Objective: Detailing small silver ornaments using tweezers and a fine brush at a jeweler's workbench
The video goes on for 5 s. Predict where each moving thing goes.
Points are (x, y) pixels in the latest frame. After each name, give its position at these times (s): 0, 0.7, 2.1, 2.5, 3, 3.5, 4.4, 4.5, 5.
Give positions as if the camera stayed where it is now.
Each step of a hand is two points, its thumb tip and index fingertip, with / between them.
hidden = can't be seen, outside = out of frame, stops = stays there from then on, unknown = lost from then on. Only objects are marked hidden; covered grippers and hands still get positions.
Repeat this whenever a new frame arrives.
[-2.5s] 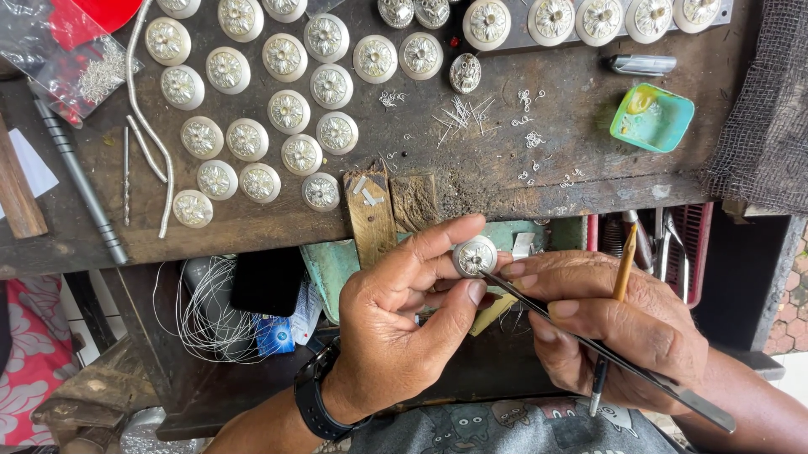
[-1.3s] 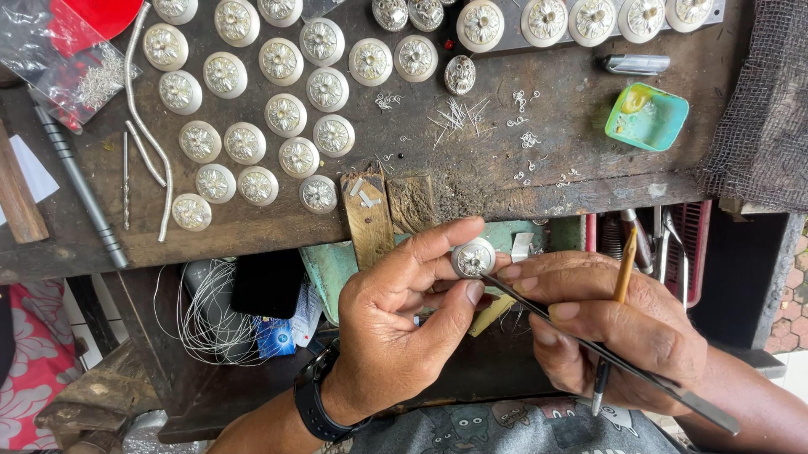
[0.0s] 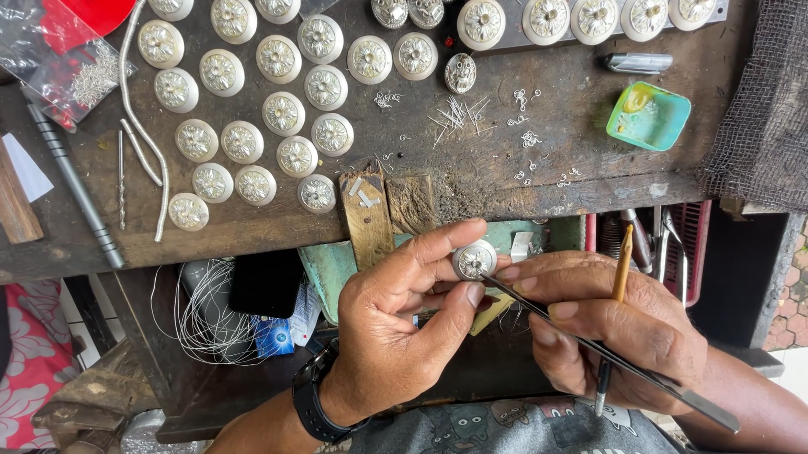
round silver ornament: (473, 260) (475, 260) (507, 285) (500, 269) (490, 265) (486, 265) (496, 265) (488, 264) (472, 264)
long metal tweezers: (611, 354) (612, 354) outside outside stops
fine brush with black and wooden handle: (615, 320) (614, 319) outside outside outside outside outside (762, 273) (629, 369)
left hand: (479, 288)/(482, 226) (482, 290)/(481, 227) (521, 319)/(511, 255) (511, 300)/(493, 246) (497, 290)/(486, 236) (494, 291)/(485, 237) (518, 297)/(496, 237) (506, 297)/(492, 235) (479, 297)/(475, 235)
right hand: (544, 326)/(553, 319) (545, 328)/(551, 317) outside outside outside (797, 104)/(798, 114) (795, 212)/(783, 193) (730, 256)/(693, 244) (565, 343)/(564, 318)

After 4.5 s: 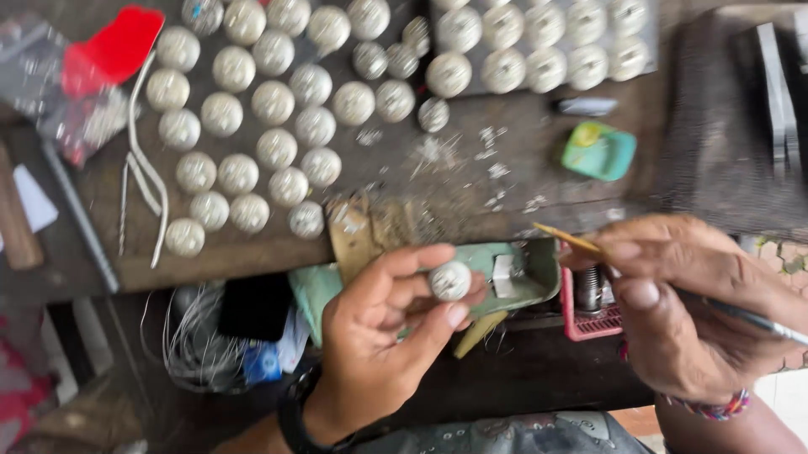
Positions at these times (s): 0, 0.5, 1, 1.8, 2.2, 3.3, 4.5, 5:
long metal tweezers: (779, 101) (779, 101) (779, 101) (779, 101) (779, 101) (779, 101) (641, 218) (607, 229)
fine brush with black and wooden handle: (669, 282) (569, 370) (549, 368) (540, 374) (538, 373) (734, 320) (644, 223) (609, 222)
left hand: (466, 309)/(452, 255) (442, 309)/(437, 255) (444, 310)/(440, 253) (441, 314)/(437, 254) (442, 315)/(437, 254) (464, 308)/(451, 255) (469, 300)/(456, 250) (468, 296)/(456, 247)
right hand: (643, 269)/(618, 260) (517, 349)/(516, 327) (493, 341)/(495, 323) (488, 353)/(489, 339) (493, 360)/(489, 338) (660, 276)/(678, 246) (595, 210)/(618, 199) (577, 212)/(592, 208)

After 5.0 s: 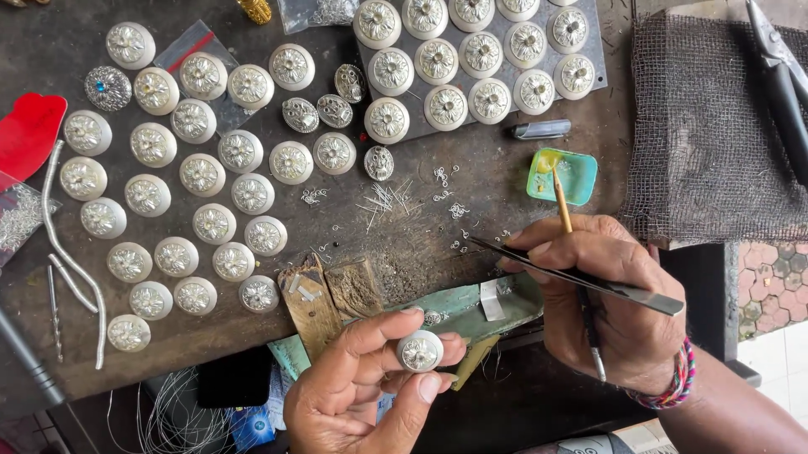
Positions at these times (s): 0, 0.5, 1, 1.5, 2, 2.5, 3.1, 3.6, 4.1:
round silver ornament: (420, 352) (421, 351) (413, 354) (398, 358) stops
long metal tweezers: (578, 277) (574, 275) (605, 347) (569, 426) (561, 424) (557, 423) (548, 425) (536, 440) (540, 432)
fine brush with black and wooden handle: (578, 272) (575, 273) (602, 329) (565, 394) (559, 393) (555, 392) (553, 396) (543, 407) (546, 401)
left hand: (439, 370)/(419, 315) (442, 372)/(418, 317) (429, 381)/(410, 324) (416, 386)/(396, 331) stops
right hand: (543, 262)/(557, 259) (546, 262)/(547, 259) (558, 319)/(560, 320) (543, 399)/(487, 369) (527, 399)/(472, 364) (525, 397)/(472, 366) (517, 402)/(510, 404) (506, 409)/(509, 410) (508, 405)/(513, 404)

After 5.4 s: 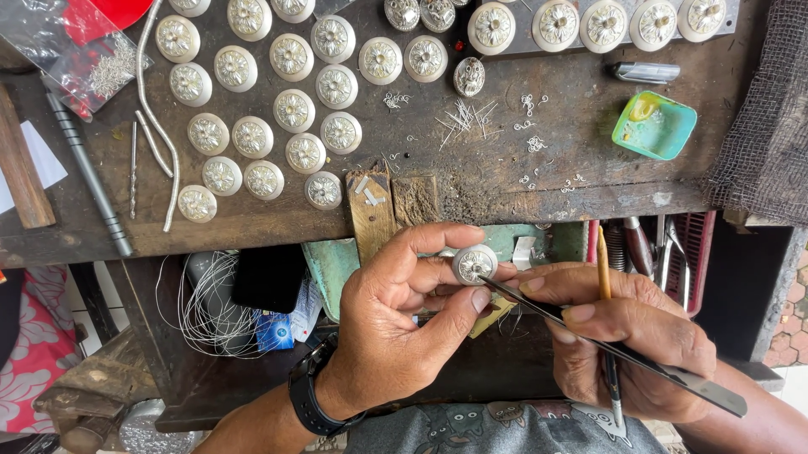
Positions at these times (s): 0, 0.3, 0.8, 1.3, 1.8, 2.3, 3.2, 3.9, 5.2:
long metal tweezers: (614, 346) (614, 346) (643, 336) (783, 259) outside (708, 101) (458, 104) (534, 113) (497, 105)
fine brush with black and wooden handle: (610, 329) (610, 329) (634, 319) (787, 270) outside (727, 126) (470, 123) (532, 133) (506, 133)
right hand: (588, 327)/(529, 294) (589, 329)/(530, 293) (586, 339)/(607, 321) (751, 267)/(775, 244) (725, 169)/(725, 183) (639, 102)/(686, 82) (429, 111)/(421, 85) (475, 114)/(485, 98) (460, 114)/(452, 94)

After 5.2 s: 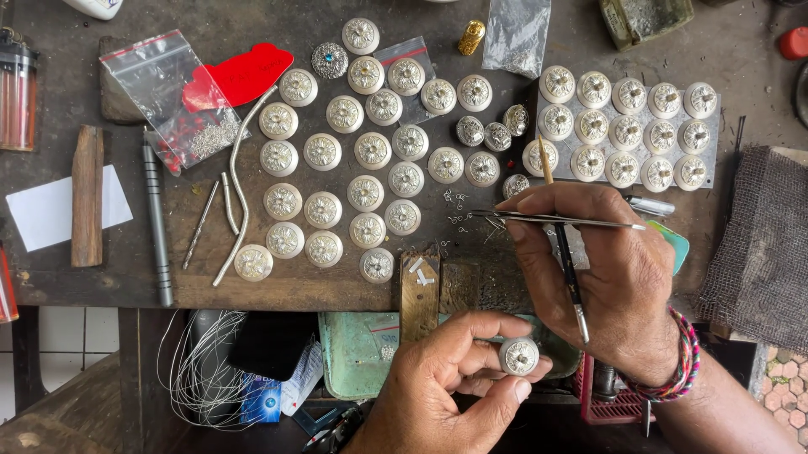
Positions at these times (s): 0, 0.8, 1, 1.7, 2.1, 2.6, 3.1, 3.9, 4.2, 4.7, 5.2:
long metal tweezers: (557, 219) (554, 225) (552, 226) (594, 239) (721, 416) (686, 445) (685, 440) (677, 436) (686, 439) (681, 440) (675, 436)
fine brush with black and wooden handle: (563, 242) (563, 247) (561, 248) (600, 265) (712, 410) (671, 427) (672, 424) (666, 422) (673, 423) (670, 423) (664, 421)
left hand: (525, 383)/(526, 335) (526, 383)/(528, 335) (526, 383)/(528, 335) (527, 385)/(531, 335) (538, 383)/(543, 323) (540, 391)/(538, 329) stops
right hand: (523, 220)/(519, 205) (521, 232)/(517, 213) (518, 231)/(518, 212) (550, 243)/(558, 223) (654, 392)/(685, 416) (623, 421)/(645, 434) (624, 416)/(645, 423) (616, 414)/(633, 428) (622, 417)/(651, 423) (623, 416)/(644, 419) (613, 413)/(636, 420)

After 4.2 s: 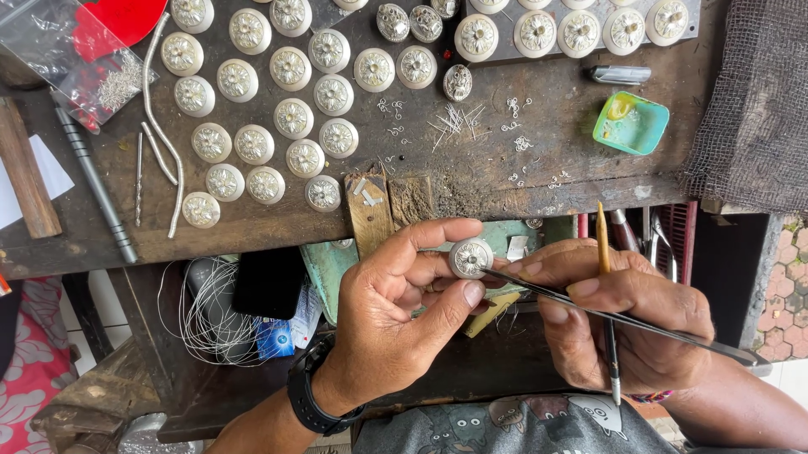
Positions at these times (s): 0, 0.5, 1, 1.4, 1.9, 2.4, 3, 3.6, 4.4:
round silver ornament: (470, 259) (469, 257) (470, 258) (460, 256) (455, 262) (452, 257) (454, 257) (471, 261) (449, 264)
long metal tweezers: (619, 317) (615, 318) (613, 315) (629, 322) (619, 324) (617, 287) (635, 288) outside outside
fine brush with black and wooden handle: (609, 303) (606, 303) (604, 303) (621, 309) (611, 313) (616, 296) (634, 299) outside outside
left hand: (483, 290)/(477, 229) (481, 288)/(477, 232) (480, 286)/(476, 231) (478, 286)/(462, 231) (480, 292)/(448, 238) (474, 284)/(444, 235) (477, 283)/(448, 235) (494, 281)/(466, 239) (479, 289)/(446, 244)
right hand: (559, 304)/(585, 306) (560, 304)/(580, 303) (553, 302)/(575, 305) (569, 305)/(590, 312) (561, 313)/(579, 315) (562, 296)/(598, 269) (579, 294)/(610, 271) outside outside

